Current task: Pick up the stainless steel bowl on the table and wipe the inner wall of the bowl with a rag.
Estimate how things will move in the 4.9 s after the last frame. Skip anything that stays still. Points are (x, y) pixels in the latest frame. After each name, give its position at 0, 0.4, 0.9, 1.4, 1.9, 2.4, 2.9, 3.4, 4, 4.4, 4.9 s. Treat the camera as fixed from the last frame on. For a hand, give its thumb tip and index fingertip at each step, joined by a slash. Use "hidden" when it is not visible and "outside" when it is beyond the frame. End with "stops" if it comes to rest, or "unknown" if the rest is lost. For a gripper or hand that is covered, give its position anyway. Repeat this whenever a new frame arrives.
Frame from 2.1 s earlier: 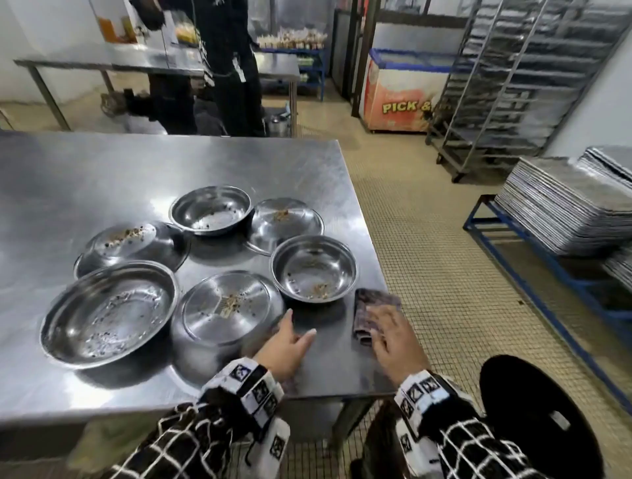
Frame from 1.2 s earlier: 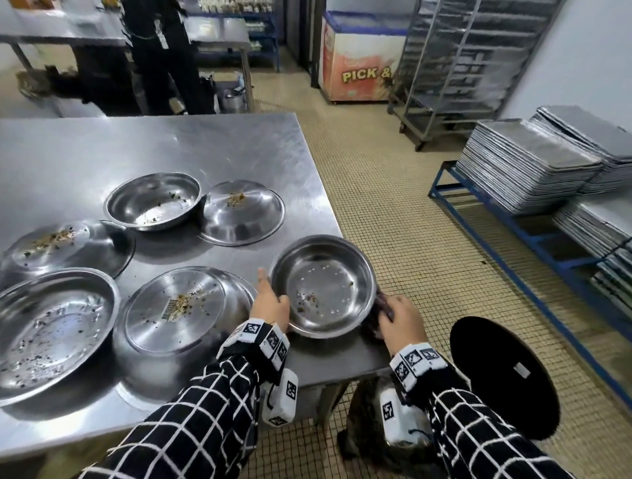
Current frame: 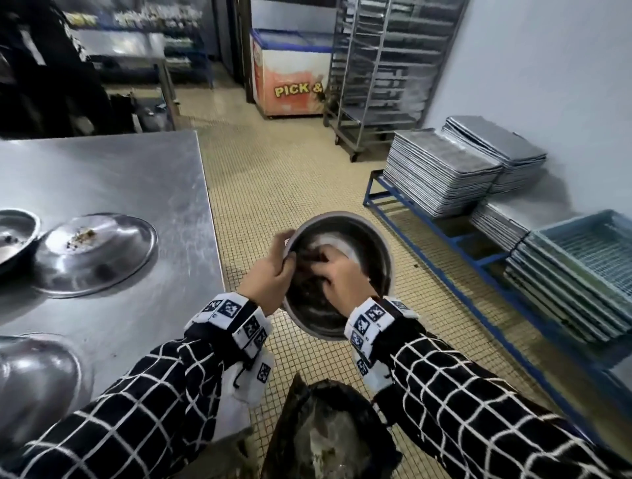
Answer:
small stainless steel bowl: (338, 275) (341, 256) (382, 236) (381, 246) (373, 240) (382, 236) (377, 228) (386, 228) (357, 231) (349, 242) (354, 201)
purple-gray rag: (308, 269) (351, 228) (357, 259) (383, 221) (351, 301) (387, 235) (367, 289) (347, 258) (367, 247) (399, 218) (419, 220)
left hand: (294, 250)/(297, 232) (308, 235)/(310, 238) (343, 220)/(346, 204) (346, 224)/(351, 205) (338, 223)/(345, 191) (341, 212)/(347, 211) (337, 218)/(343, 186) (340, 206)/(344, 212) (321, 204)/(326, 212) (313, 207)/(317, 219) (331, 225)/(313, 203)
right hand: (320, 280)/(305, 270) (363, 240)/(353, 233) (368, 276)/(353, 262) (392, 234)/(386, 221) (362, 300)/(345, 295) (397, 250)/(390, 234) (379, 287)/(364, 280) (353, 281)/(349, 256) (363, 265)/(372, 237) (385, 230)/(406, 207) (397, 223)/(410, 218)

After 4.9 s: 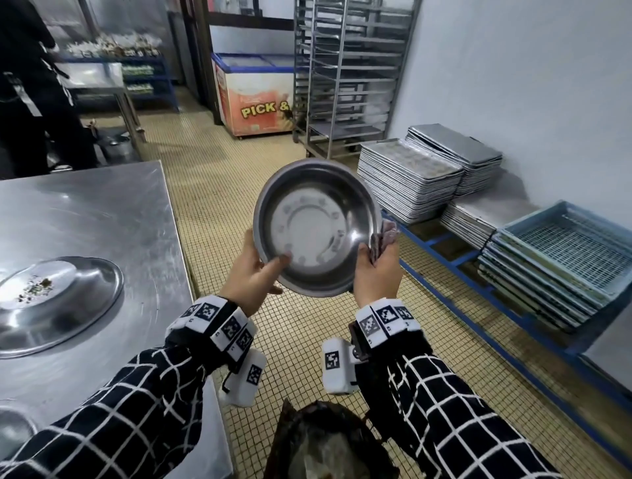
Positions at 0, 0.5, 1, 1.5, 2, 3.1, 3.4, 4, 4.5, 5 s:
small stainless steel bowl: (317, 227) (285, 256) (297, 250) (306, 256) (315, 228) (293, 260) (302, 274) (311, 277) (282, 250) (295, 268)
purple-gray rag: (383, 238) (312, 274) (292, 281) (349, 227) (359, 262) (293, 284) (330, 274) (362, 247) (342, 282) (300, 291)
left hand: (295, 255)/(277, 232) (254, 256)/(249, 232) (263, 231)/(261, 221) (268, 231)/(275, 248) (296, 268)/(267, 228) (257, 240)/(252, 231) (266, 246)/(261, 242) (279, 261)/(264, 245) (252, 258)/(252, 252) (267, 234)/(273, 231)
right hand: (362, 243)/(374, 237) (299, 283)/(302, 270) (285, 301)/(277, 281) (337, 244)/(356, 216) (357, 247)/(357, 251) (279, 319)/(276, 295) (315, 303)/(313, 279) (353, 252)/(355, 256) (352, 264)/(344, 270) (287, 326)/(282, 301)

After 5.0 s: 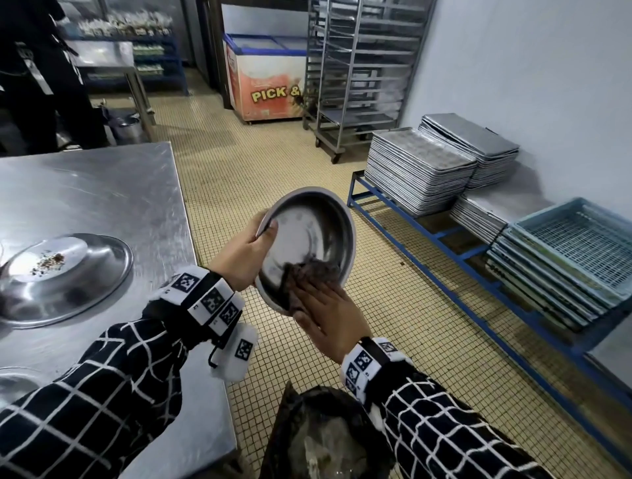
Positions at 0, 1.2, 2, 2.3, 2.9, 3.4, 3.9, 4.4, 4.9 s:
small stainless steel bowl: (305, 251) (299, 217) (321, 208) (319, 227) (324, 225) (331, 196) (321, 169) (310, 205) (319, 224)
purple-gray rag: (308, 275) (355, 226) (377, 218) (374, 201) (385, 203) (394, 201) (371, 212) (371, 233) (335, 191)
left hand: (278, 215)/(283, 213) (247, 207)/(258, 203) (286, 206)/(283, 210) (269, 209)/(281, 216) (271, 190)/(283, 194) (287, 192)/(280, 185) (295, 190)/(297, 197) (272, 181)/(285, 190) (292, 200)/(297, 181)
right hand: (295, 309)/(290, 285) (354, 227)/(363, 210) (379, 219)/(387, 201) (377, 203)/(376, 191) (385, 203)/(387, 184) (388, 203)/(390, 187) (369, 207)/(378, 198) (376, 224)/(367, 223) (337, 203)/(338, 183)

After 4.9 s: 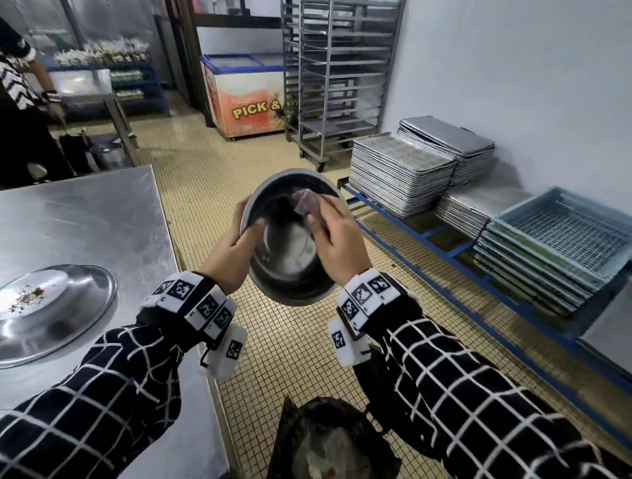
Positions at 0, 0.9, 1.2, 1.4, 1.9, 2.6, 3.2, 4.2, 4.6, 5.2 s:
small stainless steel bowl: (293, 237) (290, 248) (310, 280) (321, 284) (319, 259) (319, 256) (319, 274) (309, 283) (318, 294) (290, 318)
purple-gray rag: (307, 203) (307, 271) (345, 244) (378, 227) (334, 231) (346, 221) (348, 236) (344, 245) (376, 265) (308, 264)
left hand: (264, 216)/(269, 197) (253, 231)/(250, 225) (277, 243)/(286, 254) (287, 250)/(294, 255) (287, 232)/(295, 236) (278, 231)/(292, 231) (283, 244)/(297, 250) (287, 250)/(295, 260) (271, 275)/(281, 264) (277, 266)/(285, 279)
right hand: (309, 215)/(310, 195) (312, 279)/(311, 269) (341, 248)/(338, 242) (374, 228)/(373, 226) (317, 260)/(327, 225) (350, 231)/(362, 204) (352, 245)/(354, 226) (350, 256)/(354, 234) (375, 254)/(361, 264) (300, 290)/(298, 263)

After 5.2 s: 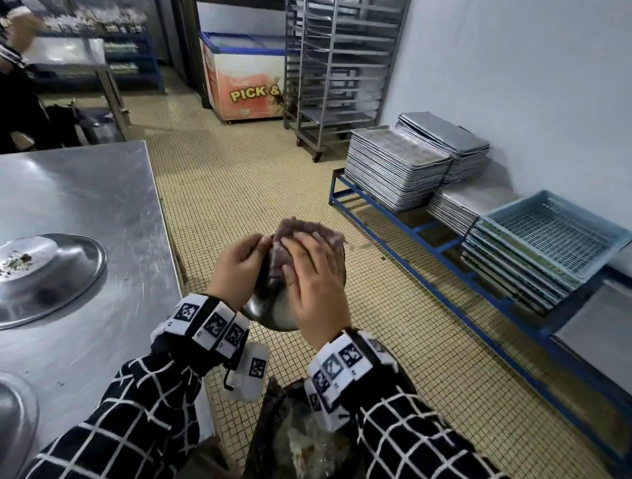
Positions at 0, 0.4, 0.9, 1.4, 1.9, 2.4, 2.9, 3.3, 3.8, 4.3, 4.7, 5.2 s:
small stainless steel bowl: (280, 291) (285, 252) (283, 253) (299, 276) (291, 259) (292, 255) (298, 280) (285, 252) (292, 243) (304, 253) (305, 283) (291, 276)
purple-gray rag: (301, 240) (321, 231) (337, 279) (328, 225) (338, 243) (337, 217) (347, 242) (312, 207) (334, 231) (359, 274) (346, 238) (334, 246)
left hand: (271, 241)/(278, 254) (262, 220)/(267, 237) (235, 227)/(239, 230) (272, 236)/(281, 248) (261, 218)/(270, 234) (261, 212)/(274, 226) (275, 233)/(285, 228) (261, 212)/(273, 224) (251, 214)/(267, 226) (255, 217)/(271, 233) (278, 243)/(287, 244) (267, 235)/(278, 248)
right hand: (292, 264)/(291, 239) (308, 250)/(322, 217) (344, 245)/(328, 254) (331, 227)/(328, 221) (336, 251)/(346, 228) (342, 227)/(334, 218) (345, 239)/(339, 244) (311, 224)/(312, 207) (325, 244)/(337, 215) (369, 247)/(358, 237) (343, 238)/(336, 241) (333, 268)/(335, 241)

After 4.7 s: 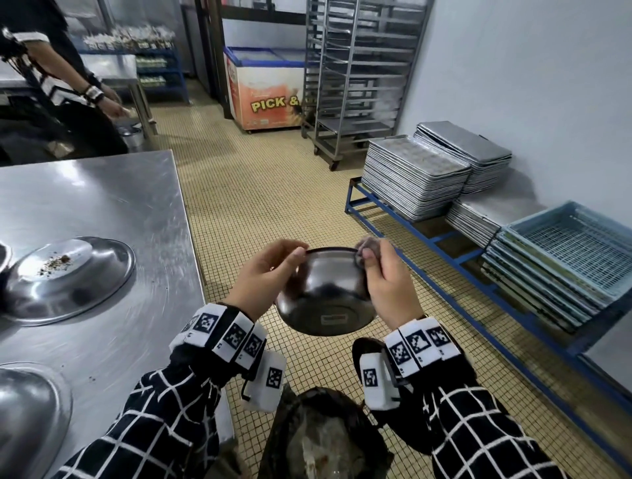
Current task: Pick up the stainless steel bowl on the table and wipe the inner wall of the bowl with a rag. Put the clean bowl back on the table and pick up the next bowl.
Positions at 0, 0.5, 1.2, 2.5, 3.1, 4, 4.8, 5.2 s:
small stainless steel bowl: (327, 291) (314, 283) (327, 276) (154, 341) (149, 334) (165, 302) (165, 302) hidden
purple-gray rag: (367, 248) (356, 256) (374, 297) (214, 335) (191, 312) outside outside outside
left hand: (301, 251)/(309, 253) (291, 243)/(301, 256) (295, 249)/(304, 262) (107, 395)/(65, 361) (91, 373)/(59, 357) outside outside outside
right hand: (364, 248)/(357, 250) (355, 277)/(357, 251) (382, 266)/(367, 281) (195, 334)/(188, 308) (177, 321)/(184, 291) outside outside outside

